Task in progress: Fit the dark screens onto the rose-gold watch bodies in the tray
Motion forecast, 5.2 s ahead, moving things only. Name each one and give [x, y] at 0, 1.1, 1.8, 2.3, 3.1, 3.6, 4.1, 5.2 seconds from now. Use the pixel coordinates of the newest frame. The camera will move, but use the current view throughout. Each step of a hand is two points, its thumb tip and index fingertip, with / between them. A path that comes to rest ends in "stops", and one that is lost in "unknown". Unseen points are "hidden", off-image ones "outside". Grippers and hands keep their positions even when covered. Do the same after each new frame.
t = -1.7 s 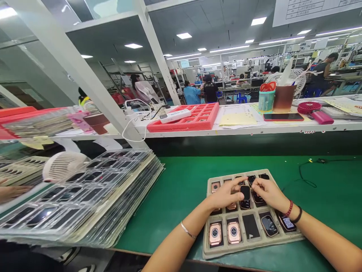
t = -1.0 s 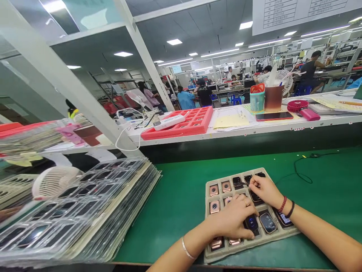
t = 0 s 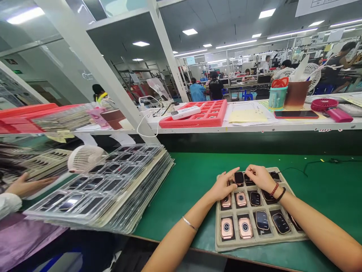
rose-gold smartwatch: [241, 199] [241, 199] [245, 186] [245, 187] [244, 186] [241, 200] stops
rose-gold smartwatch: [245, 227] [245, 227] [245, 227] [245, 227] [245, 227] [245, 227] [245, 187] [246, 190]
black charging cable: [303, 171] [306, 170] [308, 173] [309, 174] [283, 175] [302, 175] [309, 174] [311, 176]
right hand: [246, 171]/[248, 176] [251, 170]/[251, 174] [252, 180]/[253, 184] [252, 180]/[253, 185] [253, 181]/[253, 185] [253, 206]/[255, 211] [255, 185]/[256, 191] [253, 185]/[255, 191]

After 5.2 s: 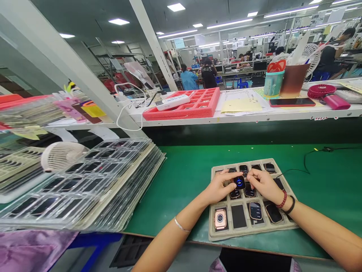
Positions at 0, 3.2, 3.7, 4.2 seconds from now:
rose-gold smartwatch: [239, 182] hidden [234, 219] [234, 219]
black charging cable: [304, 166] [309, 165] [287, 163] [290, 160]
right hand: [247, 177]/[248, 183] [244, 178]/[244, 179] [227, 174]/[227, 178] [230, 164]/[231, 170]

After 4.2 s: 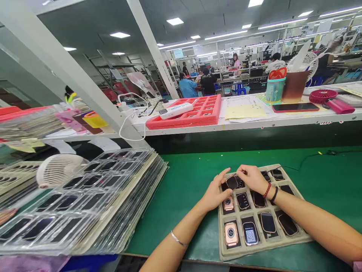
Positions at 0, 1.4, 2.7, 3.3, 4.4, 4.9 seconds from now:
rose-gold smartwatch: [228, 203] [229, 184] [227, 204] stops
rose-gold smartwatch: [231, 233] [231, 233] [231, 233] [232, 193] [237, 225] hidden
black charging cable: [300, 165] [286, 176] [306, 187] [319, 197] [330, 191] [336, 186]
left hand: [233, 189]/[230, 169] [227, 183]/[232, 174] [228, 205]/[231, 202] [228, 186]/[237, 181] [228, 230]/[244, 220] unknown
right hand: [237, 172]/[239, 177] [238, 176]/[241, 183] [242, 232]/[244, 232] [241, 189]/[244, 196] [251, 171]/[253, 172] outside

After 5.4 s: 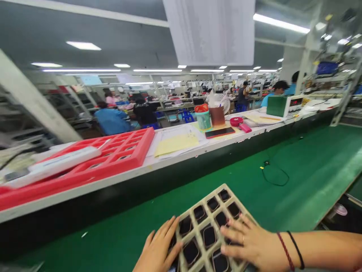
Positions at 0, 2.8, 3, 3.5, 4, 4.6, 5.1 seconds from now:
rose-gold smartwatch: [185, 225] [201, 207] [200, 212] [202, 211] [203, 218] stops
rose-gold smartwatch: hidden hidden [189, 221] [188, 224] [190, 230] [187, 230] [187, 230]
right hand: [248, 270]/[222, 237] [203, 211]/[194, 202] [201, 217]/[194, 207] [203, 219]/[194, 207] [200, 213]/[196, 217] [199, 221]/[196, 219] [199, 222]/[197, 220]

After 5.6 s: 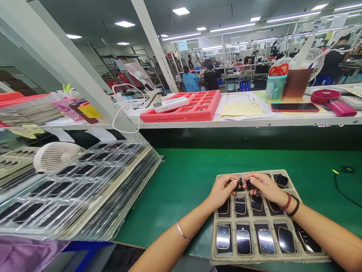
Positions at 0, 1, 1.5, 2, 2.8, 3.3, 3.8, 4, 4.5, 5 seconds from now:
left hand: [238, 182]/[240, 181] [237, 187]/[237, 173] [237, 182]/[239, 175] [238, 188]/[239, 175] [237, 184]/[240, 181] [236, 186]/[240, 180] [236, 186]/[239, 177] stops
right hand: [248, 180]/[244, 182] [250, 190]/[241, 177] [248, 184]/[242, 177] [249, 189]/[242, 177] [247, 185]/[242, 181] [249, 187]/[242, 181] stops

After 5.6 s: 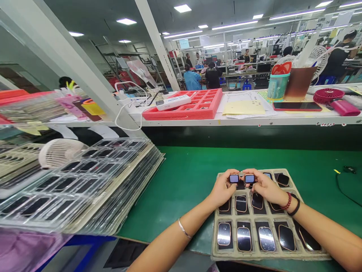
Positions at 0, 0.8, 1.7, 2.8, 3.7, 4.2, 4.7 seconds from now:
left hand: [235, 187]/[239, 174] [237, 185]/[239, 173] [239, 182]/[240, 180] [238, 180]/[240, 175] [239, 181]/[240, 174] [238, 182]/[240, 170] [238, 185]/[240, 172]
right hand: [253, 188]/[242, 173] [251, 187]/[242, 175] [248, 181]/[244, 182] [248, 187]/[246, 184] [249, 188]/[246, 184] [251, 186]/[243, 178] [250, 189]/[245, 181]

